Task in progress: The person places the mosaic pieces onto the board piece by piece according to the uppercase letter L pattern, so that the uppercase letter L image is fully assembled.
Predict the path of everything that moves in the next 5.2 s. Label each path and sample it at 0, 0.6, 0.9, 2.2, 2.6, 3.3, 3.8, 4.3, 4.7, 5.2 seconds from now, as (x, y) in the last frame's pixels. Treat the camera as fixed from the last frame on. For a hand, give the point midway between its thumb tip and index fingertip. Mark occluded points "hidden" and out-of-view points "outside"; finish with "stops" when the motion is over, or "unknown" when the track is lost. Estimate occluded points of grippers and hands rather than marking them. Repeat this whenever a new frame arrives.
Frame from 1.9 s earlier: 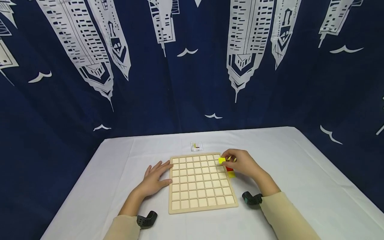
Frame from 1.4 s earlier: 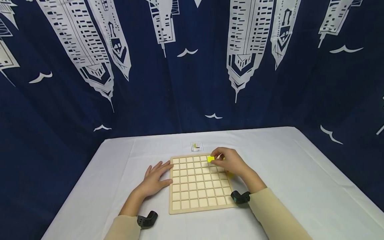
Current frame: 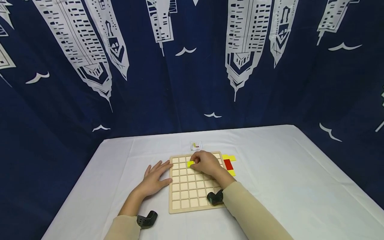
yellow square tile: (232, 158) (232, 158) (232, 158) (232, 158) (232, 158) (232, 157) (233, 157) (227, 155) (220, 155) (208, 157)
right hand: (195, 165) (195, 165) (195, 164) (226, 148) (235, 152) (236, 158) (237, 158) (231, 156) (224, 155) (211, 158)

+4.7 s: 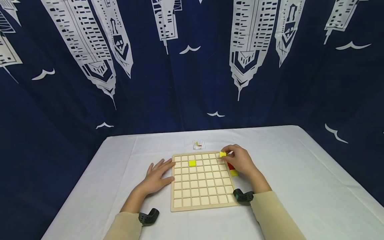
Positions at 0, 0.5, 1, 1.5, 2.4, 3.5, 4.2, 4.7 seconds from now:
yellow square tile: (223, 154) (211, 156) (198, 163) (195, 168) stops
right hand: (226, 155) (214, 158) (201, 165) (198, 169) (196, 170) (207, 156) (228, 150) (233, 154)

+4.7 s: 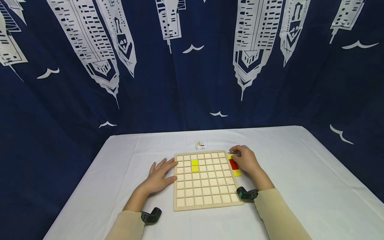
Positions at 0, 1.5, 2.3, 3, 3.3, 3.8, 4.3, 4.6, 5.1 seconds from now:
yellow square tile: (230, 157) (231, 156) (232, 156) (233, 162) (234, 161) (233, 161) (233, 158) (229, 156) (217, 157)
right hand: (236, 154) (236, 155) (237, 157) (237, 159) (238, 159) (238, 160) (239, 159) (234, 156) (222, 157)

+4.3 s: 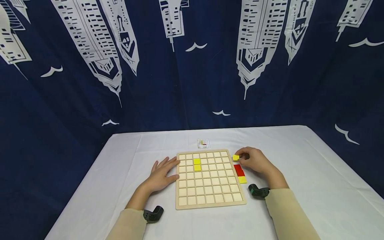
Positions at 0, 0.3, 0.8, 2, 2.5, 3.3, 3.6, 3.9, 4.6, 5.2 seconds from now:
yellow square tile: (236, 158) (231, 156) (220, 156) (202, 174) (200, 174) stops
right hand: (242, 158) (237, 156) (225, 157) (207, 174) (206, 175) (204, 174) (207, 172) (218, 170) (242, 175) (244, 179)

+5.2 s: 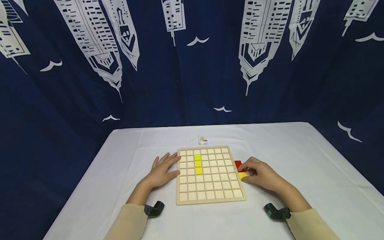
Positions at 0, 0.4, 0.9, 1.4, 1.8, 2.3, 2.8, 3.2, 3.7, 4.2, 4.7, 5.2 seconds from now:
yellow square tile: (242, 175) (244, 170) (245, 170) (243, 169) (235, 170) (220, 175) (207, 176) (202, 177) stops
right hand: (245, 176) (246, 171) (246, 171) (244, 171) (236, 172) (222, 178) (208, 179) (204, 179) (202, 180) (202, 179) (202, 178) (207, 170)

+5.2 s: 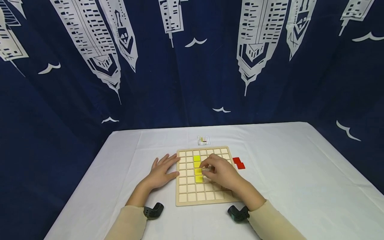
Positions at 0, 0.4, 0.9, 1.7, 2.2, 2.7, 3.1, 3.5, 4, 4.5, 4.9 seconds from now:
right hand: (206, 171) (213, 163) (226, 156) (241, 157) (241, 159) (241, 159) (240, 159) (239, 160) (242, 158) (240, 157) (234, 158)

